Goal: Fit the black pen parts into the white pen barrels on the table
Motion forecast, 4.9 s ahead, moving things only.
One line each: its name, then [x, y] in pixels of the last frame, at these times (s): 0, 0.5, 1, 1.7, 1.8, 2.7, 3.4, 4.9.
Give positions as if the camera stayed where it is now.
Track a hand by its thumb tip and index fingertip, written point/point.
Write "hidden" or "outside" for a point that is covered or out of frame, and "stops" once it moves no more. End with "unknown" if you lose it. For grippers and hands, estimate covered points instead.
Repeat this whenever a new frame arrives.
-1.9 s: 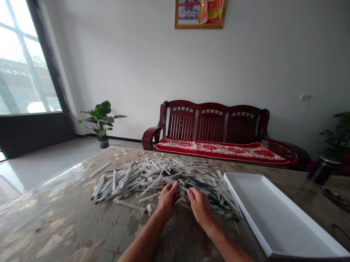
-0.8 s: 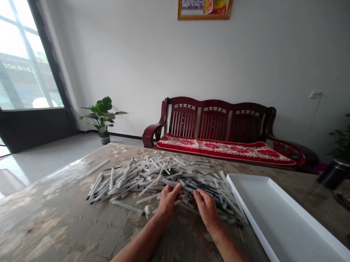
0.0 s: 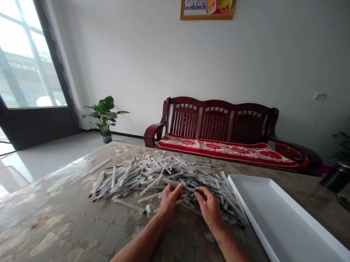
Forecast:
white pen barrel: [184, 188] [184, 187] [185, 188] [183, 187] [182, 187] [178, 186] [177, 184] hidden
thin black pen refill: hidden hidden hidden [195, 189] [198, 189] [215, 183] hidden hidden
left hand: [184, 183]/[182, 187] [184, 183]/[182, 186] [185, 184]/[182, 187] [182, 182]/[179, 187] [182, 182]/[179, 187] [181, 181]/[178, 179] [184, 184]/[176, 172] [183, 182]/[180, 187]
right hand: [195, 191]/[194, 191] [197, 189]/[194, 190] [196, 189]/[193, 194] [199, 191]/[197, 193] [202, 189]/[201, 191] [218, 186]/[216, 184] [197, 192]/[192, 198] [198, 193]/[196, 194]

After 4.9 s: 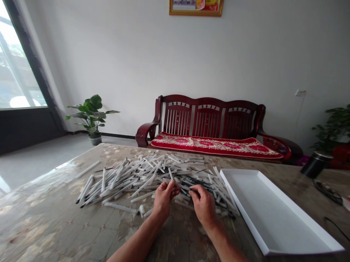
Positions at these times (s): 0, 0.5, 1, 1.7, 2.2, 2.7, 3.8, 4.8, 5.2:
white pen barrel: [180, 186] [181, 186] [181, 186] [181, 187] [181, 187] [179, 187] [160, 181] hidden hidden
left hand: [176, 180]/[173, 185] [176, 181]/[173, 186] [176, 182]/[174, 186] [177, 182]/[174, 187] [177, 183]/[176, 185] [176, 181]/[174, 186] [164, 177]/[162, 179] [146, 196]/[149, 193] [148, 181]/[149, 180]
right hand: [191, 190]/[190, 191] [192, 189]/[190, 186] [193, 187]/[190, 188] [192, 189]/[188, 188] [191, 186]/[187, 192] [189, 191]/[185, 187] [210, 183]/[208, 182] [182, 207]/[176, 209] [183, 204]/[176, 203]

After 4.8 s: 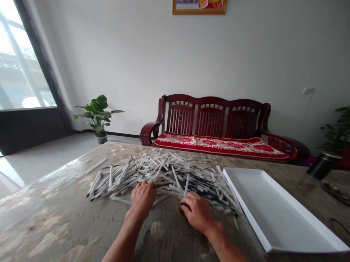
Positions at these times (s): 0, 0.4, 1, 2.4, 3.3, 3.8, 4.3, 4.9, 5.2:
left hand: [151, 192]/[154, 189] [152, 178]/[153, 177] [137, 179]/[135, 180] [183, 193]/[185, 193] [183, 192]/[185, 192] [183, 193]/[185, 193] stops
right hand: [185, 203]/[180, 205] [186, 201]/[179, 199] [177, 218]/[173, 219] [193, 185]/[191, 193] [192, 186]/[190, 189] [192, 186]/[193, 193] [192, 187]/[192, 191] [194, 191]/[191, 191] [194, 190]/[190, 191]

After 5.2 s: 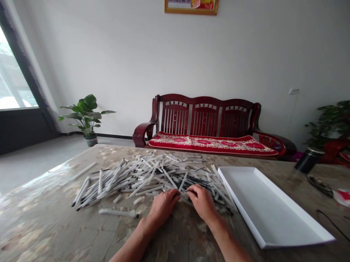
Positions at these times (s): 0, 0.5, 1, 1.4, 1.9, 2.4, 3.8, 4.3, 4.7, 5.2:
white pen barrel: [182, 192] [176, 189] [159, 180] [170, 188] [150, 166] [120, 171] hidden hidden hidden hidden
left hand: [178, 197]/[181, 197] [173, 191]/[175, 192] [158, 175]/[156, 176] [167, 180]/[164, 182] [157, 174]/[153, 169] [128, 175]/[126, 171] [126, 177]/[125, 179] [153, 180]/[154, 179] [160, 186]/[164, 175] [179, 195]/[181, 196]
right hand: [190, 191]/[186, 192] [203, 181]/[201, 182] [195, 184]/[191, 185] [177, 194]/[174, 204] [180, 203]/[173, 192] [164, 219]/[158, 205] [165, 219]/[159, 215] [171, 213]/[162, 210] [176, 204]/[170, 197] [199, 180]/[196, 191]

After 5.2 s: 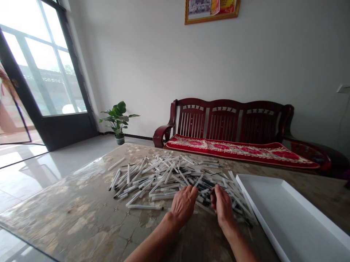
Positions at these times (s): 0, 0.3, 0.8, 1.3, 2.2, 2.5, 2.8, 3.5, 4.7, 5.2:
white pen barrel: [199, 192] [202, 193] [201, 194] [202, 194] [201, 193] [201, 193] [201, 192] [200, 191] [196, 189] [188, 187]
thin black pen refill: hidden hidden hidden hidden hidden hidden hidden hidden [207, 189] [225, 181]
left hand: [194, 196]/[196, 197] [198, 199]/[197, 201] [196, 198]/[195, 200] [196, 197]/[195, 199] [196, 196]/[196, 198] [196, 195]/[197, 199] [195, 195]/[196, 198] [194, 194]/[196, 195] [192, 191]/[194, 185] [187, 187]/[188, 187]
right hand: [215, 183]/[211, 194] [208, 188]/[213, 200] [207, 190]/[209, 196] [207, 189]/[209, 195] [206, 189]/[207, 193] [206, 190]/[206, 190] [207, 189]/[205, 188] [211, 187]/[210, 185] [209, 186]/[209, 188] [232, 180]/[229, 183]

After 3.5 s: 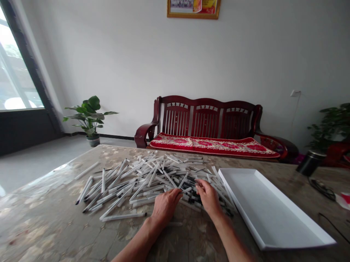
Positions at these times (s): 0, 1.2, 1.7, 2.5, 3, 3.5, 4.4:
white pen barrel: [185, 190] [181, 188] [173, 187] hidden hidden hidden hidden
thin black pen refill: hidden [192, 187] [209, 177] [205, 178] hidden hidden hidden
left hand: [179, 194]/[182, 194] [178, 191]/[179, 185] [173, 187]/[174, 187] [169, 201]/[170, 197] [176, 195]/[176, 194] [181, 195]/[181, 196] [181, 194]/[181, 195]
right hand: [196, 184]/[195, 182] [194, 184]/[194, 186] [215, 176]/[213, 179] [207, 180]/[204, 183] [189, 188]/[190, 200] [188, 189]/[191, 200] [188, 190]/[188, 199]

